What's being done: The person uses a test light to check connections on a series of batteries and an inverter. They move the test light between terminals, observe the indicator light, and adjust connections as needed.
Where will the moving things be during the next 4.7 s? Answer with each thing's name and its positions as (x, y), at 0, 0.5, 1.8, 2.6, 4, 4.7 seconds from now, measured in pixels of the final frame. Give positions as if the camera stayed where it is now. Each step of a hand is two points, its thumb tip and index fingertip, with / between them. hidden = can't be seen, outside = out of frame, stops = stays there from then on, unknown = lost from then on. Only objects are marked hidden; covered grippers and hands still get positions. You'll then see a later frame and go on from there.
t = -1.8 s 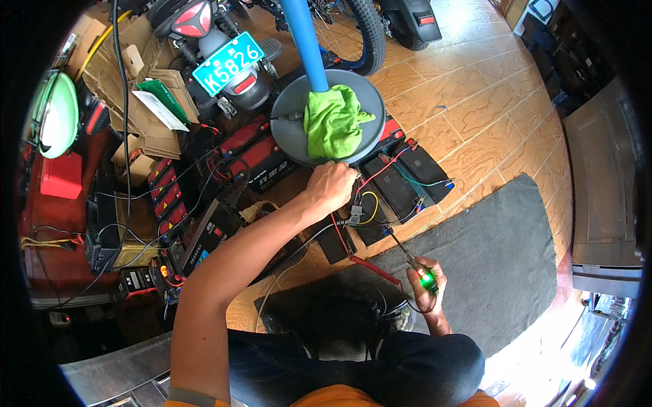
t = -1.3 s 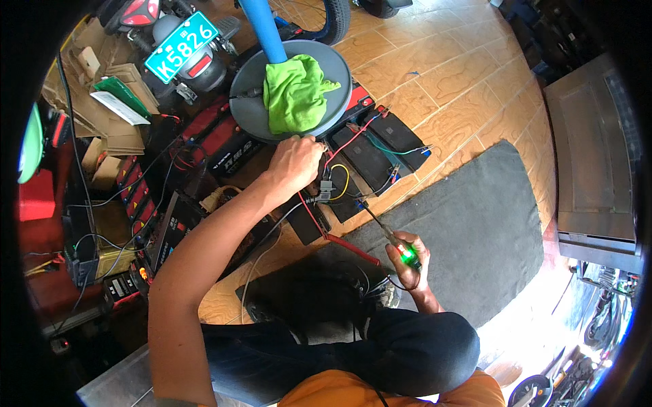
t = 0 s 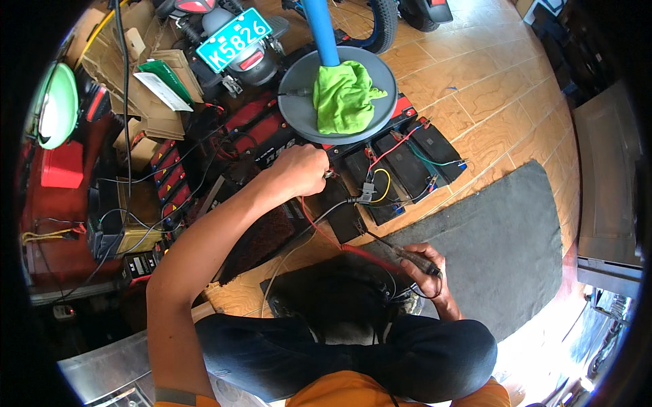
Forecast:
test light with red lead and clip: (420, 263) (412, 261) (417, 261) (457, 229) (132, 328) (137, 328)
left hand: (317, 180)/(321, 173) (317, 176)/(316, 174) (321, 175)/(317, 178) (370, 184)/(366, 174) (205, 350)/(207, 323) (206, 342)/(199, 308)
right hand: (403, 264)/(405, 251) (400, 263)/(402, 249) (396, 264)/(398, 249) (447, 234)/(448, 215) (189, 359)/(158, 311) (195, 337)/(165, 307)

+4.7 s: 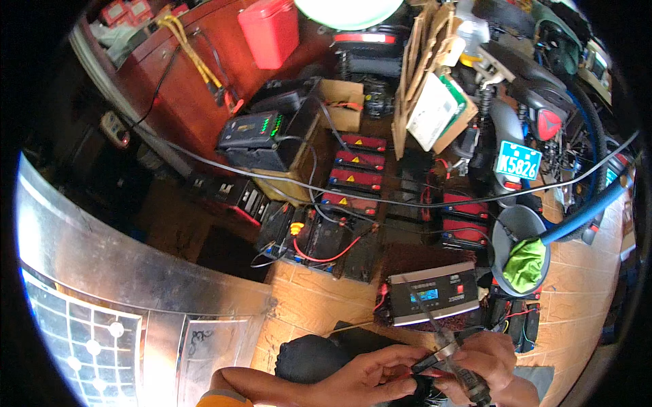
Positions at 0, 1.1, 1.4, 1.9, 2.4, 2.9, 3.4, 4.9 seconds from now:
test light with red lead and clip: (464, 374) (572, 250) (546, 231) (512, 234) (509, 241) stops
left hand: (405, 386)/(423, 356) outside/(472, 392) outside/(457, 397) outside/(441, 402) outside/(439, 404) outside/(460, 381) (438, 347)/(460, 305) (424, 315)/(444, 258)
right hand: (435, 385)/(455, 356) (568, 247)/(568, 227) (533, 234)/(538, 221) (489, 247)/(499, 226) (496, 274)/(498, 273) (556, 234)/(558, 234) (561, 228)/(567, 223) (474, 292)/(475, 280)

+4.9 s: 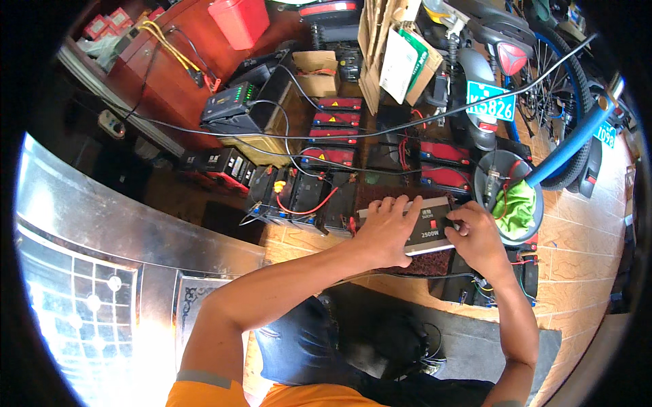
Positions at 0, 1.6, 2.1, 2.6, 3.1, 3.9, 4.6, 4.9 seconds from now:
left hand: (403, 259)/(416, 197) (419, 376)/(438, 361) (418, 367)/(447, 348) (409, 368)/(448, 342) (406, 370)/(447, 341) (414, 280)/(438, 223) (409, 252)/(429, 195) (414, 252)/(432, 196)
right hand: (451, 230)/(450, 217) (457, 224)/(450, 212) (452, 235)/(448, 219) (441, 251)/(444, 225) (438, 252)/(443, 225) (448, 246)/(457, 195) (423, 305)/(430, 292) (406, 330)/(412, 318)

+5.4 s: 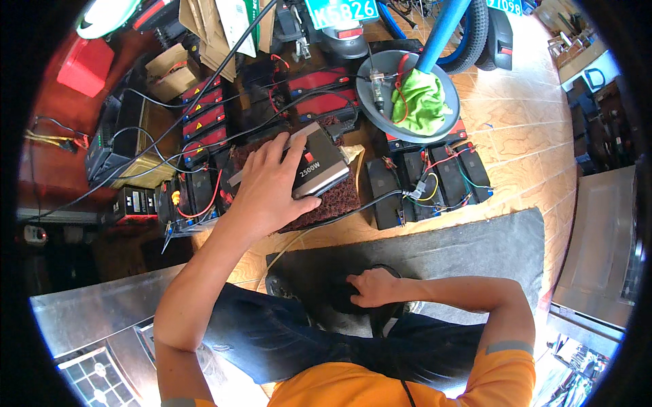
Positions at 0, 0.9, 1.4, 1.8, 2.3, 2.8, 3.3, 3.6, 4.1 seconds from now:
black fabric pouch: (346, 295) (350, 256) (344, 262) (349, 280) (353, 274) (337, 263) (341, 246) (343, 248) (336, 247)
thin black cable: (389, 269) (389, 269) (389, 269) (389, 269) (389, 269) (377, 232) (413, 232) (431, 234) (419, 258)
left hand: (311, 201)/(301, 133) (303, 199)/(295, 133) (310, 203)/(309, 151) (323, 287)/(352, 229) (320, 265)/(351, 238) (302, 257)/(324, 241) (311, 256)/(329, 235) (325, 261)/(337, 241) (324, 272)/(335, 251)
right hand: (352, 297)/(352, 280) (334, 258)/(342, 244) (318, 259)/(324, 248) (319, 273)/(316, 265) (334, 267)/(331, 258) (370, 283)/(363, 257) (417, 272)/(410, 258) (438, 249)/(430, 237) (425, 261)/(418, 248)

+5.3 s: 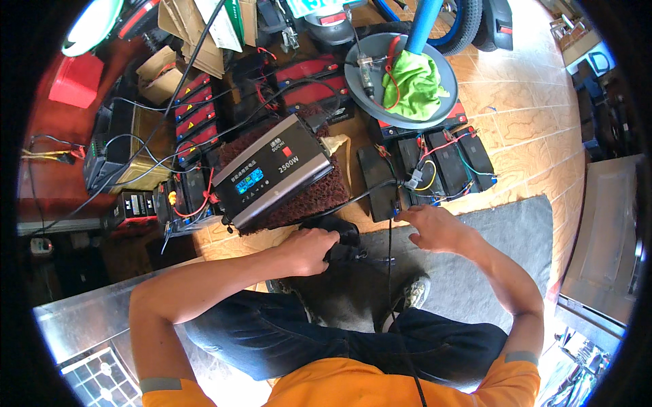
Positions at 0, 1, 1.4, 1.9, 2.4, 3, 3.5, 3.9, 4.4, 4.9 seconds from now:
thin black cable: (391, 229) (360, 256) hidden hidden hidden hidden hidden hidden hidden hidden
left hand: (324, 264)/(330, 244) (337, 305)/(355, 274) (297, 235)/(271, 169) (298, 208)/(270, 142) (302, 204)/(279, 137) (334, 184)/(331, 130) (331, 181)/(330, 131) (335, 179)/(329, 135) (347, 156)/(333, 143) (346, 156)/(331, 140)
right hand: (415, 238)/(399, 218) (367, 135)/(366, 118) (295, 179)/(268, 138) (305, 161)/(280, 137) (364, 97)/(365, 88) (396, 154)/(396, 152) (394, 143)/(390, 138) (396, 139)/(391, 135) (393, 144)/(399, 142) (389, 146)/(398, 142)

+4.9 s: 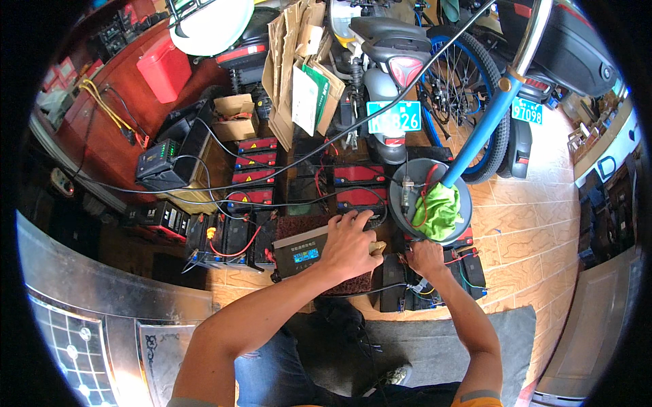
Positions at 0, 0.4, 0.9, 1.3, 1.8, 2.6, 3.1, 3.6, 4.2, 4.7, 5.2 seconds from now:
left hand: (377, 256)/(369, 241) (375, 255)/(369, 242) (381, 262)/(374, 238) (372, 271)/(371, 220) (358, 275)/(357, 219) (344, 280)/(348, 220) stops

